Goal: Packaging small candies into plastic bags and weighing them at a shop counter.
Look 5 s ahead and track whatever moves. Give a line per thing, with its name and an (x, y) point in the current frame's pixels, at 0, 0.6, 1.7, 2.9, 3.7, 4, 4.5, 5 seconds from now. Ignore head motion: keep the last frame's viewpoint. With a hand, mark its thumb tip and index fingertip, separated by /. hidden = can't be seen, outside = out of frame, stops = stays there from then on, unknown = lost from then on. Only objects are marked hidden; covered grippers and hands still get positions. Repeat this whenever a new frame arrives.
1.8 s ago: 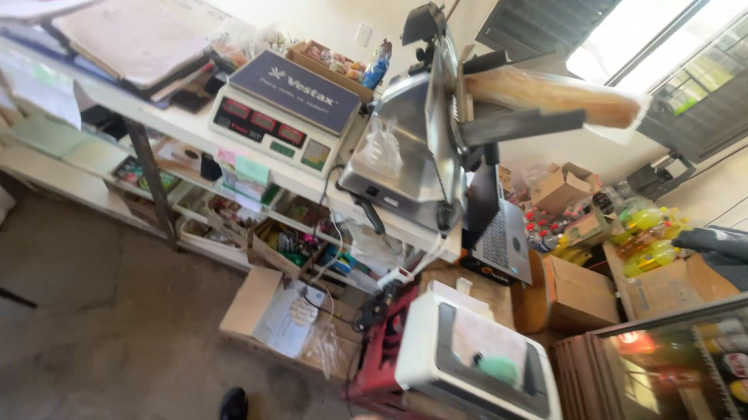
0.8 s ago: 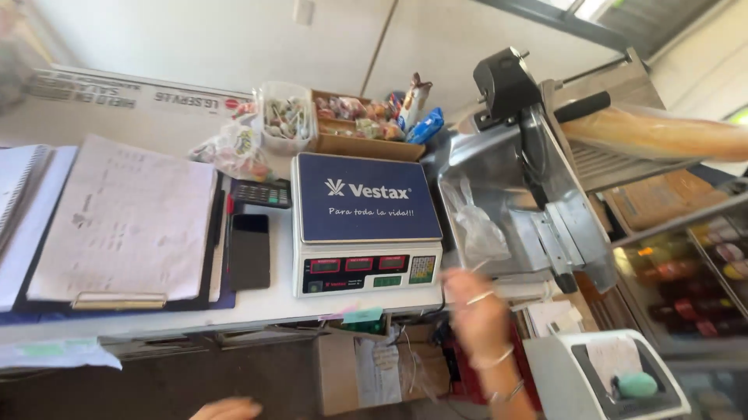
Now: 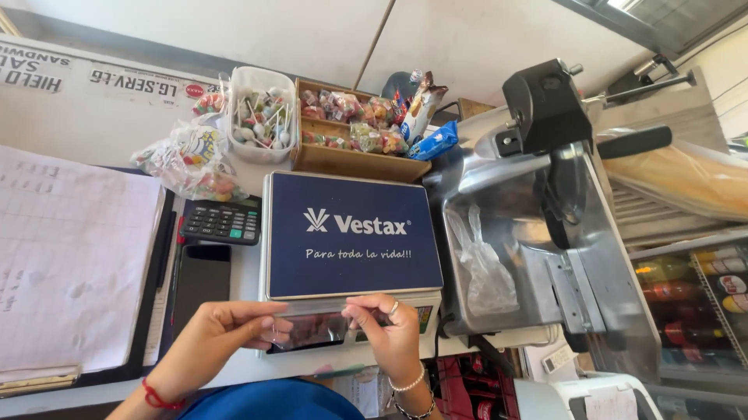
small clear plastic bag: (311, 329) (319, 272) (320, 289) (331, 287) (310, 307) (310, 302) (312, 304) (324, 294)
left hand: (269, 320)/(288, 306) (295, 261)/(284, 285) (296, 300)/(277, 303) (292, 287)/(292, 281) (325, 311)/(323, 264) (315, 278)/(316, 300) (315, 274)/(327, 268) (309, 278)/(334, 280)
right hand: (350, 307)/(349, 304) (355, 262)/(353, 261) (360, 278)/(358, 284) (381, 268)/(377, 272) (338, 285)/(341, 281) (342, 282)/(342, 277) (336, 289)/(337, 272) (325, 295)/(333, 267)

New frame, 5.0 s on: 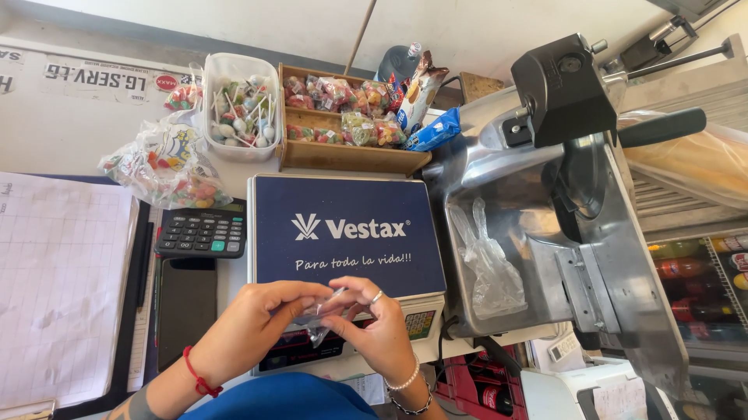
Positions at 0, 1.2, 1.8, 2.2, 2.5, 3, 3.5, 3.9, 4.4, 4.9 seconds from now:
small clear plastic bag: (320, 316) (274, 334) (287, 366) (216, 335) (183, 344) (187, 347) (193, 351) (198, 346) (191, 322) (265, 276)
large printed bag of gummy candies: (164, 167) (164, 167) (164, 167) (164, 167) (161, 173) (161, 158) (175, 164) (183, 169) (166, 159) (166, 159)
handful of gummy candies: hidden hidden hidden hidden hidden hidden hidden hidden (181, 146) (259, 249)
left hand: (304, 299)/(331, 299) (275, 310)/(277, 323) (316, 333)/(303, 337) (248, 349)/(255, 296) (211, 347)/(215, 306) (215, 347)/(221, 315) (221, 351)/(229, 323) (227, 348)/(233, 318) (227, 325)/(219, 317) (302, 290)/(295, 270)
right hand: (322, 318)/(330, 285) (297, 339)/(296, 337) (266, 405)/(270, 370) (249, 342)/(227, 336) (187, 154)/(174, 160) (195, 215)/(140, 132) (170, 201)/(131, 168) (186, 189)/(165, 181) (174, 153)/(197, 169) (250, 260)/(256, 248)

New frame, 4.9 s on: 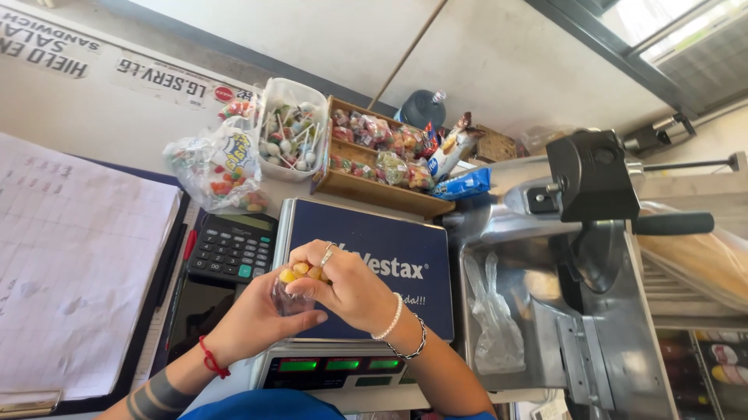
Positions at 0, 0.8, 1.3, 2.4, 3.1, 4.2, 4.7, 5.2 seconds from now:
small clear plastic bag: (292, 296) (310, 298) (321, 298) (333, 290) (327, 285) (332, 293) (331, 291) (322, 290)
large printed bag of gummy candies: (217, 167) (217, 167) (217, 167) (217, 167) (217, 167) (196, 170) (202, 156) (216, 171)
handful of gummy candies: (299, 272) (320, 276) hidden hidden hidden hidden hidden hidden
left hand: (325, 317)/(320, 295) (340, 313)/(334, 293) (350, 314)/(343, 295) (352, 312)/(353, 283) (340, 308)/(341, 274) (342, 306)/(339, 290) (341, 303)/(339, 287) (335, 300)/(330, 289)
right hand: (293, 282)/(294, 270) (325, 269)/(318, 265) (346, 282)/(321, 276) (389, 292)/(384, 272) (336, 221)/(334, 210) (196, 136)/(207, 144) (225, 173)/(226, 184) (204, 188)/(199, 182)

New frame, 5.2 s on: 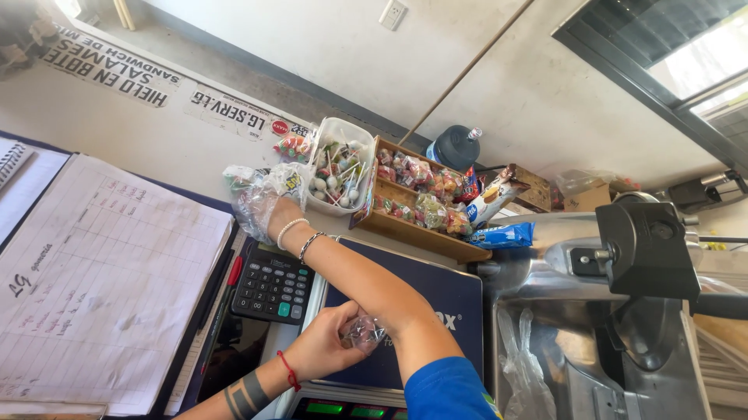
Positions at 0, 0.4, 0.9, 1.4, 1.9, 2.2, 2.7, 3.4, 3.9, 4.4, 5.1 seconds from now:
small clear plastic bag: (362, 333) (366, 334) (366, 323) (362, 329) (368, 326) (371, 325) (370, 327) (378, 332) (399, 324) (400, 301) (396, 297)
handful of gummy candies: hidden (279, 172) (393, 276) (394, 308) (388, 320) (407, 323) hidden hidden hidden hidden hidden
left hand: (374, 344)/(370, 332) (384, 345)/(377, 331) (388, 344)/(384, 323) (395, 346)/(385, 326) (394, 345)/(383, 322) (398, 342)/(385, 322) (398, 345)/(387, 326) (384, 371)/(390, 300) (330, 359)/(339, 281) (326, 364)/(337, 291) (326, 346)/(333, 289)
right hand: (254, 212)/(250, 205) (271, 169)/(271, 174) (381, 258)/(373, 266) (384, 308)/(376, 308) (400, 316)/(385, 321) (402, 315)/(386, 319) (389, 319)/(370, 310) (370, 373)/(378, 331) (415, 315)/(425, 317) (395, 332)/(403, 310) (419, 292)/(419, 292)

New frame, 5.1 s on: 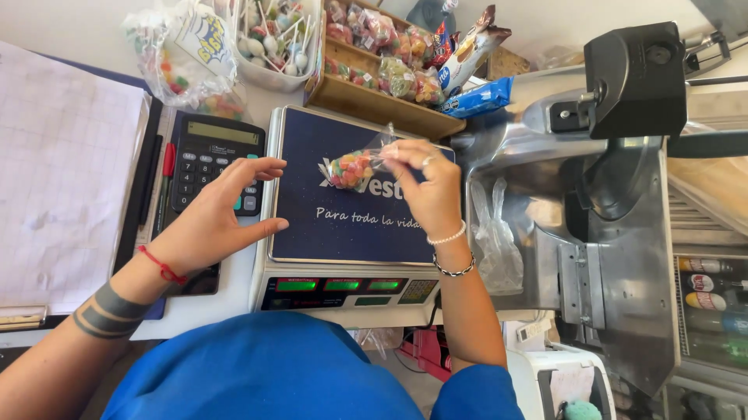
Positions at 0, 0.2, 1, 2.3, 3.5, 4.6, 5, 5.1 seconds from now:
small clear plastic bag: (356, 167) (371, 172) (379, 167) (379, 167) (396, 171) (389, 173) (385, 179) (385, 180)
yellow gummy candy: hidden hidden hidden hidden (400, 212) (400, 212) (359, 258) (359, 259)
left hand: (283, 227)/(282, 164) (278, 227)/(276, 165) (283, 224)/(283, 173) (200, 130)/(155, 93) (372, 186)/(389, 189) (376, 182)/(387, 180) (363, 169)/(388, 159) (359, 169)/(387, 160)
right hand: (383, 160)/(383, 159) (385, 176)/(387, 179) (392, 193)/(398, 173) (179, 86)/(171, 84) (415, 191)/(413, 173) (431, 187)/(444, 175) (355, 272)/(357, 252) (353, 271)/(355, 255)

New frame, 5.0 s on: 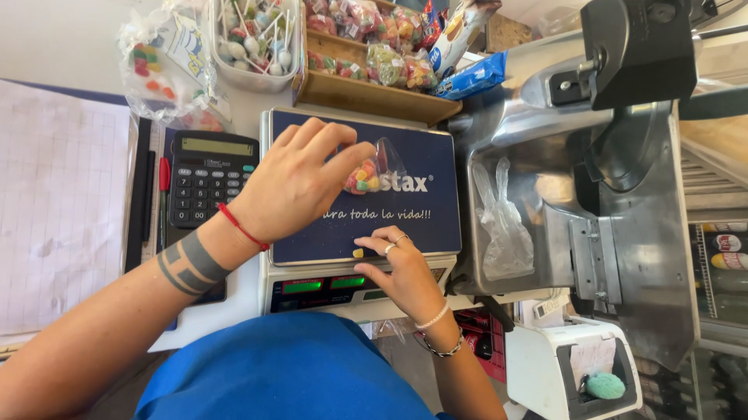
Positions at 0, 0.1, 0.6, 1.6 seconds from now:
yellow gummy candy: (358, 252) (358, 252) (413, 232) (389, 175)
left hand: (349, 162)/(373, 150) (345, 163)/(371, 151) (327, 166)/(345, 154) (352, 203)/(353, 147)
right hand: (355, 266)/(356, 246) (354, 265)/(354, 248) (409, 236)/(410, 226) (387, 173)/(382, 168)

